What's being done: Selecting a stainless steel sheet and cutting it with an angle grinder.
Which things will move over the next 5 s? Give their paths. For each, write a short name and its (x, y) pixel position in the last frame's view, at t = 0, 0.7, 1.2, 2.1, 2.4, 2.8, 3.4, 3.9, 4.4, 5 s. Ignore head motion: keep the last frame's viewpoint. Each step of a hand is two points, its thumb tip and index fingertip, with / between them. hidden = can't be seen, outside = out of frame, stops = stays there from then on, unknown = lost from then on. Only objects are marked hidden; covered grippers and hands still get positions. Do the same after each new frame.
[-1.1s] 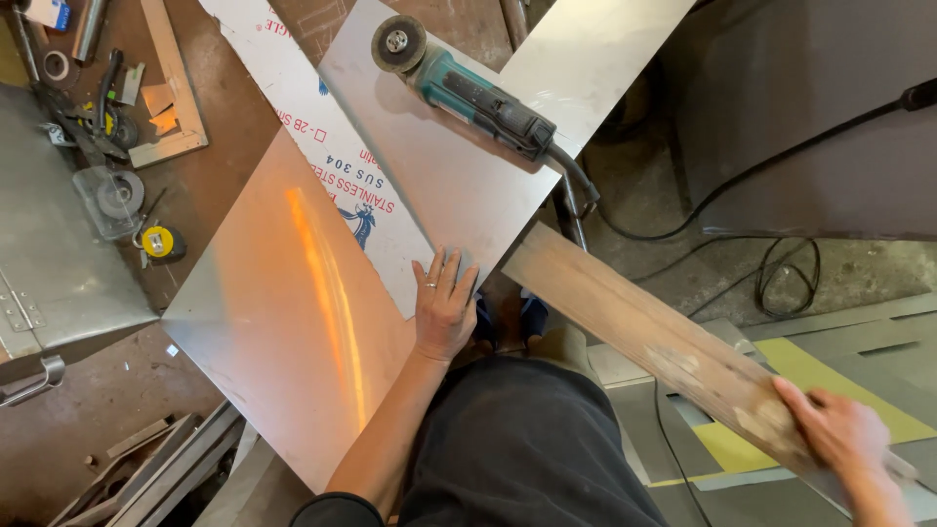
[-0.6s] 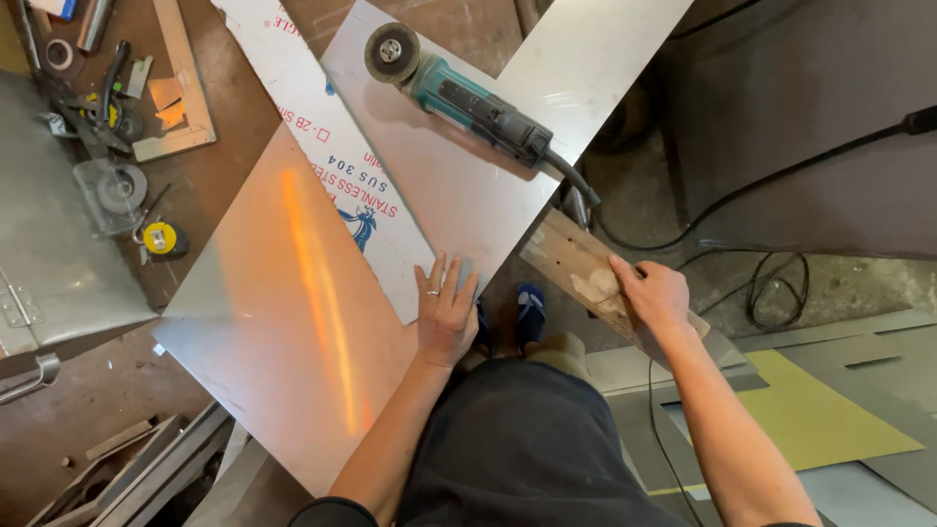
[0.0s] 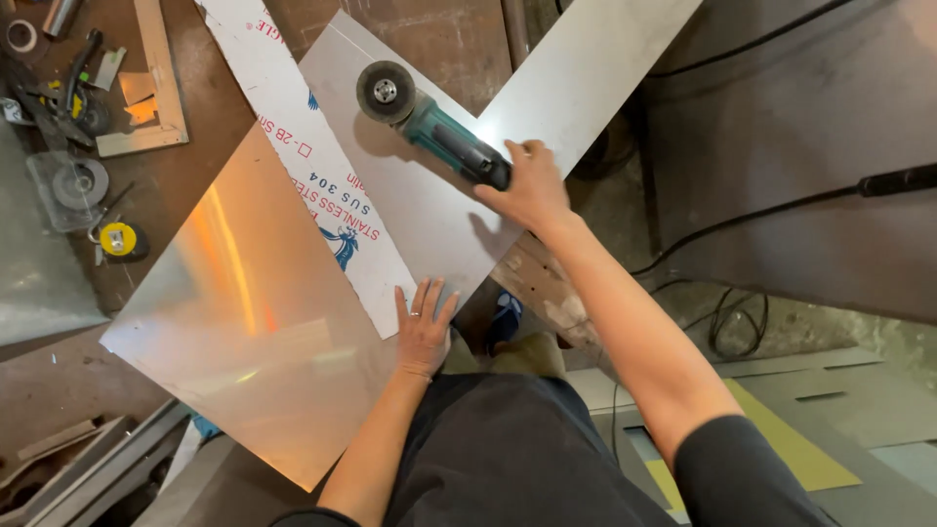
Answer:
teal angle grinder: (439, 135) (513, 169) (573, 179) (633, 187) (635, 191) (653, 206) (637, 196) (627, 207) (623, 204) (623, 200)
left hand: (440, 317)/(456, 292) (546, 180)/(540, 180) (602, 187)/(595, 189) (450, 209)/(368, 157) (501, 189)/(451, 129) (507, 170)/(459, 97) (466, 197)/(386, 138) (454, 213)/(366, 153) stops
right hand: (484, 188)/(513, 143) (566, 225)/(572, 182) (601, 237)/(596, 225) (650, 245)/(678, 210) (651, 251)/(681, 222) (662, 262)/(693, 239) (657, 254)/(691, 223) (654, 259)/(684, 220) stops

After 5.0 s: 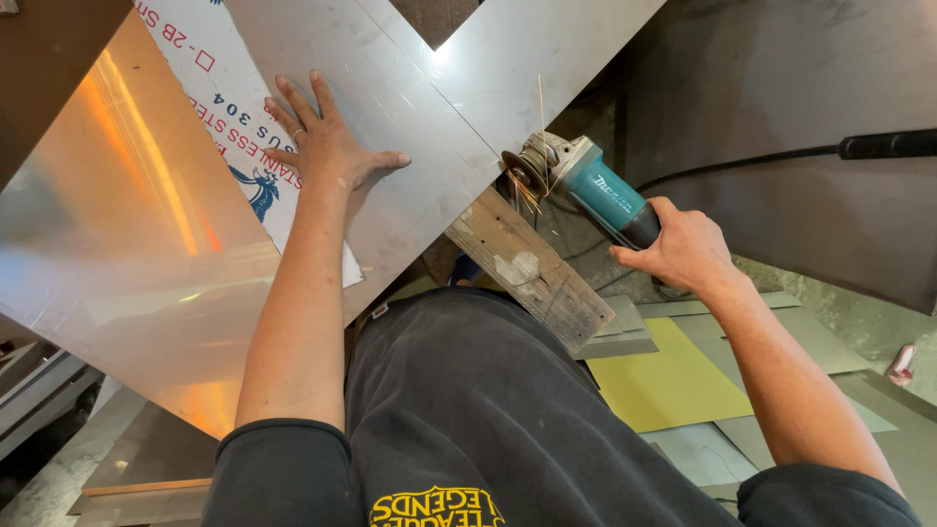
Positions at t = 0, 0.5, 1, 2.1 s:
teal angle grinder: (597, 190) (581, 171) (588, 177) (578, 164)
right hand: (613, 254)/(650, 218) (596, 236)/(635, 206) (602, 242)/(643, 212) (590, 228)/(630, 197)

